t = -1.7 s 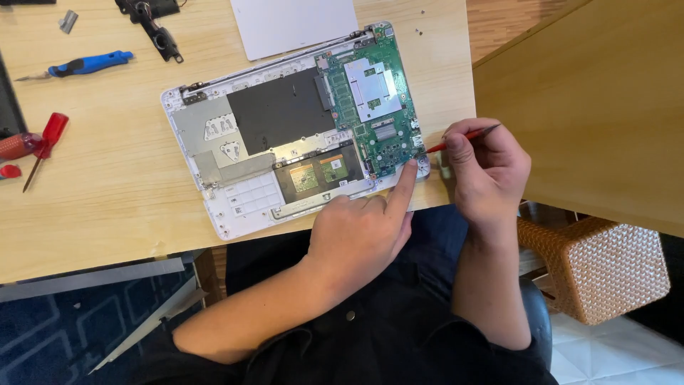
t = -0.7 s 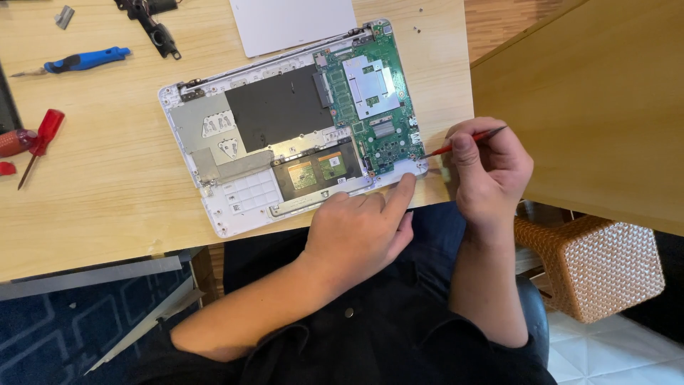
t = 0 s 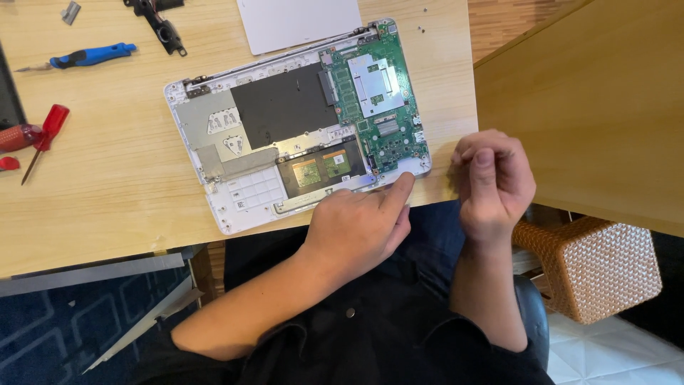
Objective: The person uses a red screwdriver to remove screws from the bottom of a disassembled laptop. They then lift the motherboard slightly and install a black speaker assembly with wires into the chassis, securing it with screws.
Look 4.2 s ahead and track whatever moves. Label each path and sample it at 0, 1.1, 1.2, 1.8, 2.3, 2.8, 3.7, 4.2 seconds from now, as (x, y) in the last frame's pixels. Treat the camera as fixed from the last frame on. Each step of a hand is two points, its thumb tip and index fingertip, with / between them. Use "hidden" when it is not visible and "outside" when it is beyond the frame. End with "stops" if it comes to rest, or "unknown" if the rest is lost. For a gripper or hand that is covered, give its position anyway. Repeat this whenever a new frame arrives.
thin red precision screwdriver: (463, 160) (472, 174) (471, 177) (467, 176) (465, 173) (463, 169) (468, 155) (464, 154)
left hand: (401, 202)/(409, 179) (398, 200)/(411, 180) (399, 201)/(412, 181) (400, 203)/(410, 183) (407, 200)/(408, 161) (406, 197)/(410, 168) stops
right hand: (485, 147)/(462, 157) (455, 169)/(466, 166) (456, 171)/(459, 168) (453, 171)/(454, 169) (451, 170)/(454, 166) (452, 165)/(453, 161) (460, 150)/(461, 146) (456, 147)/(457, 145)

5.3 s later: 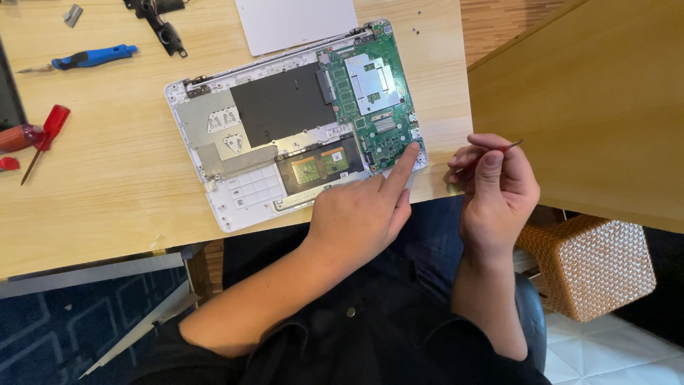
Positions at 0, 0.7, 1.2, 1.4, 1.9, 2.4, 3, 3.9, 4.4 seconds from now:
thin red precision screwdriver: (486, 157) (476, 166) (451, 157) (448, 156) (444, 152) (439, 149) (432, 145) (438, 137) (435, 139)
left hand: (402, 192)/(416, 148) (402, 194)/(407, 141) (400, 195)/(406, 138) (400, 194)/(406, 139) (412, 179)/(411, 147) (454, 141)/(444, 143) (439, 162)/(445, 124) (410, 140)/(441, 111) (420, 144)/(429, 112)
right hand: (496, 153)/(474, 140) (451, 159)/(470, 151) (440, 150)/(434, 149) (437, 148)/(432, 149) (404, 133)/(445, 163) (427, 138)/(446, 163) (436, 141)/(448, 135) (441, 138)/(442, 133) (430, 135)/(428, 141)

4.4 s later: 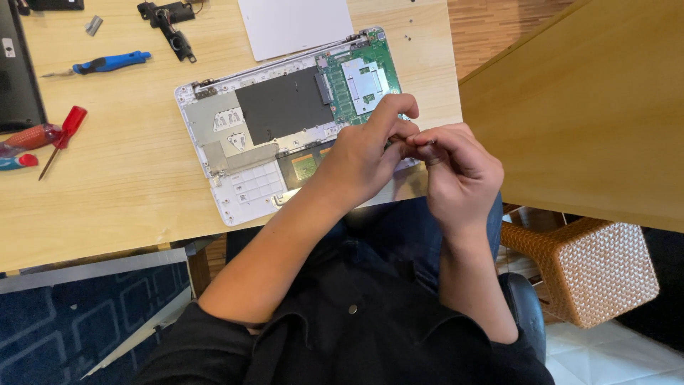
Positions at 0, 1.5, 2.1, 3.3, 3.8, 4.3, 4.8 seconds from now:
thin red precision screwdriver: (421, 142) (424, 22) (399, 169) hidden hidden hidden (386, 165)
left hand: (409, 148)/(415, 117) (162, 169)/(121, 151) (168, 170)/(132, 153) (171, 170)/(140, 155) stops
right hand: (416, 137)/(414, 144) (409, 15)/(411, 21) (375, 166)/(374, 160) (361, 169)/(356, 165) (365, 164)/(368, 167) (377, 169)/(368, 163) (386, 163)/(388, 157)

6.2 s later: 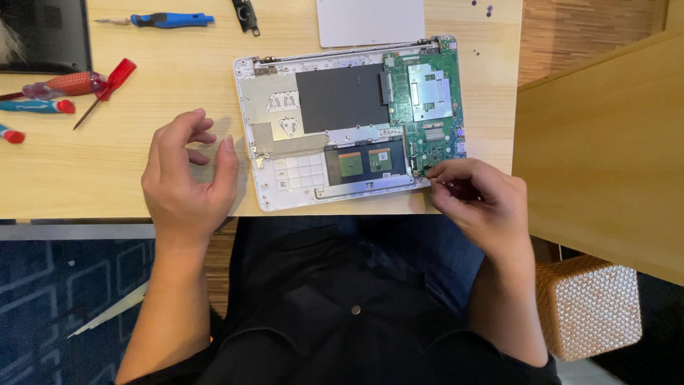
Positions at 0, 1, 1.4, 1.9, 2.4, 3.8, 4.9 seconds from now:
thin red precision screwdriver: (454, 186) (470, 189) (456, 184) (455, 177) (449, 171) (445, 181) (443, 185)
right hand: (435, 185)/(441, 187) (468, 189)/(459, 169) (473, 186)/(468, 183) (467, 179)/(460, 177) (425, 170)/(437, 167) (416, 188)/(438, 181) (439, 176)/(438, 174)

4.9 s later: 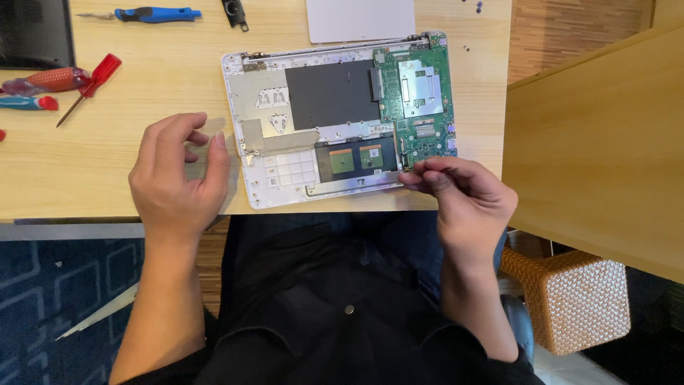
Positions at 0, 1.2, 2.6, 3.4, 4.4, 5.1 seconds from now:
thin red precision screwdriver: (433, 176) (490, 48) (483, 15) (435, 35) (419, 48) (423, 55)
left hand: (213, 134)/(201, 118) (211, 135)/(200, 122) (389, 112)/(374, 56) (389, 118)/(383, 61) (364, 67)/(370, 65) (362, 66)/(370, 69)
right hand: (428, 168)/(427, 166) (480, 45)/(477, 52) (448, 20)/(456, 23) (415, 60)/(406, 38) (408, 46)/(408, 44) (424, 43)/(416, 51)

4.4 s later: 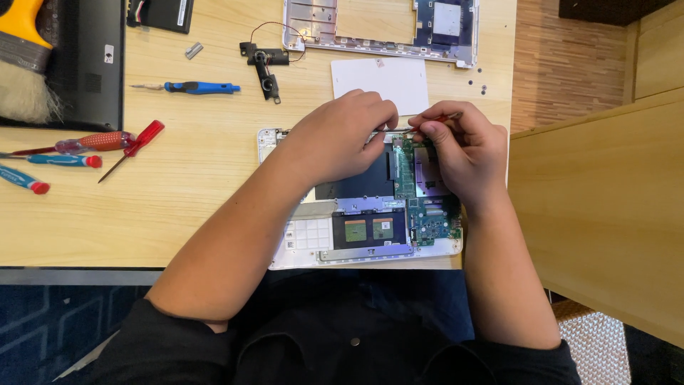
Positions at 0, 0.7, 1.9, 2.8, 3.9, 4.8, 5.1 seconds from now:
right hand: (423, 119)/(423, 117) (437, 117)/(430, 124) (434, 121)/(426, 126) (432, 122)/(423, 123) (435, 120)/(436, 119) (438, 114)/(438, 111) (432, 118)/(431, 115)

